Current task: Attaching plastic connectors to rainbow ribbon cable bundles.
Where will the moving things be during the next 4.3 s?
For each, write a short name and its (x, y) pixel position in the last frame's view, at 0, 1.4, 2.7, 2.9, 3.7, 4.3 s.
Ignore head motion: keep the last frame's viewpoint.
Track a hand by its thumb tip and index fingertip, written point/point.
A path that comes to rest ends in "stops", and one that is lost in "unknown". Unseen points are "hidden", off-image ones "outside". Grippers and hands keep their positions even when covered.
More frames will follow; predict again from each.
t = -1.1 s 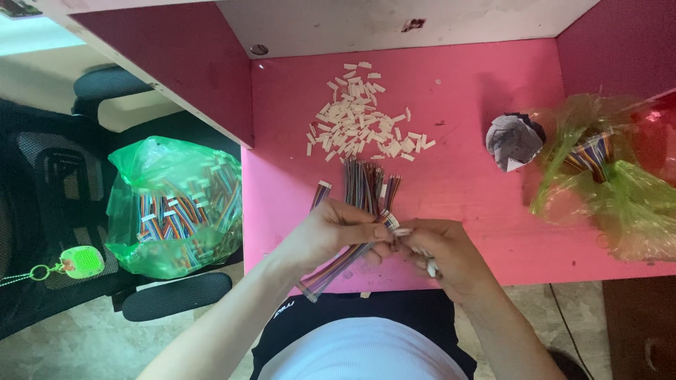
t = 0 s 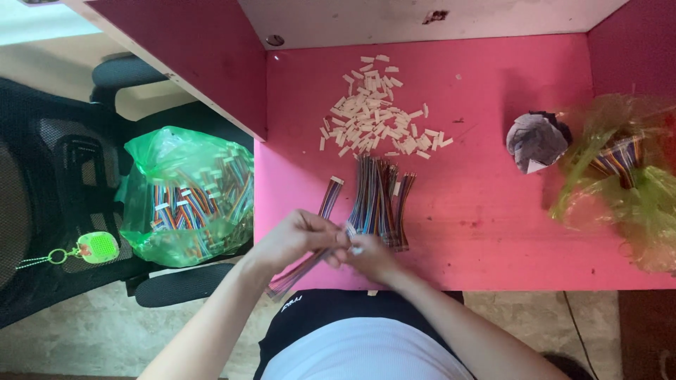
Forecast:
rainbow ribbon cable: (308, 264) (329, 268) (330, 268) (330, 267) (327, 263) (326, 260)
white plastic connector: (351, 230) (395, 239) stops
handful of white plastic connectors: (357, 251) (439, 262) (447, 265) stops
left hand: (339, 235)/(348, 241) (382, 255)/(381, 263) (385, 258)/(383, 268) (385, 258)/(383, 267) (385, 255)/(384, 265) (385, 252)/(383, 261)
right hand: (335, 249)/(339, 247) (410, 235)/(395, 229) (418, 241)/(402, 234) (419, 241)/(403, 234) (413, 237)/(397, 232) (411, 242)/(400, 234)

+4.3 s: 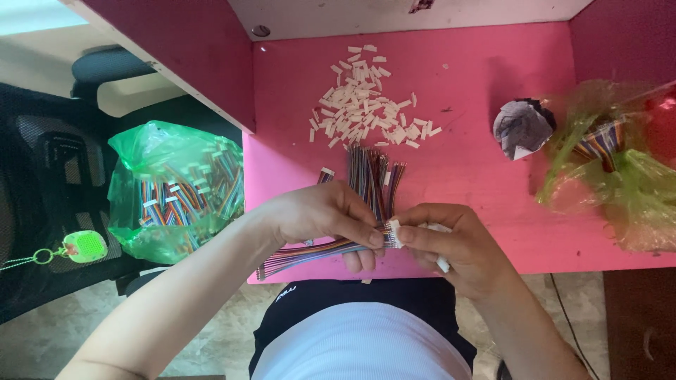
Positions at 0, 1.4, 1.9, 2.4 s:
handful of white plastic connectors: (441, 255) (431, 234) (431, 236) (430, 230)

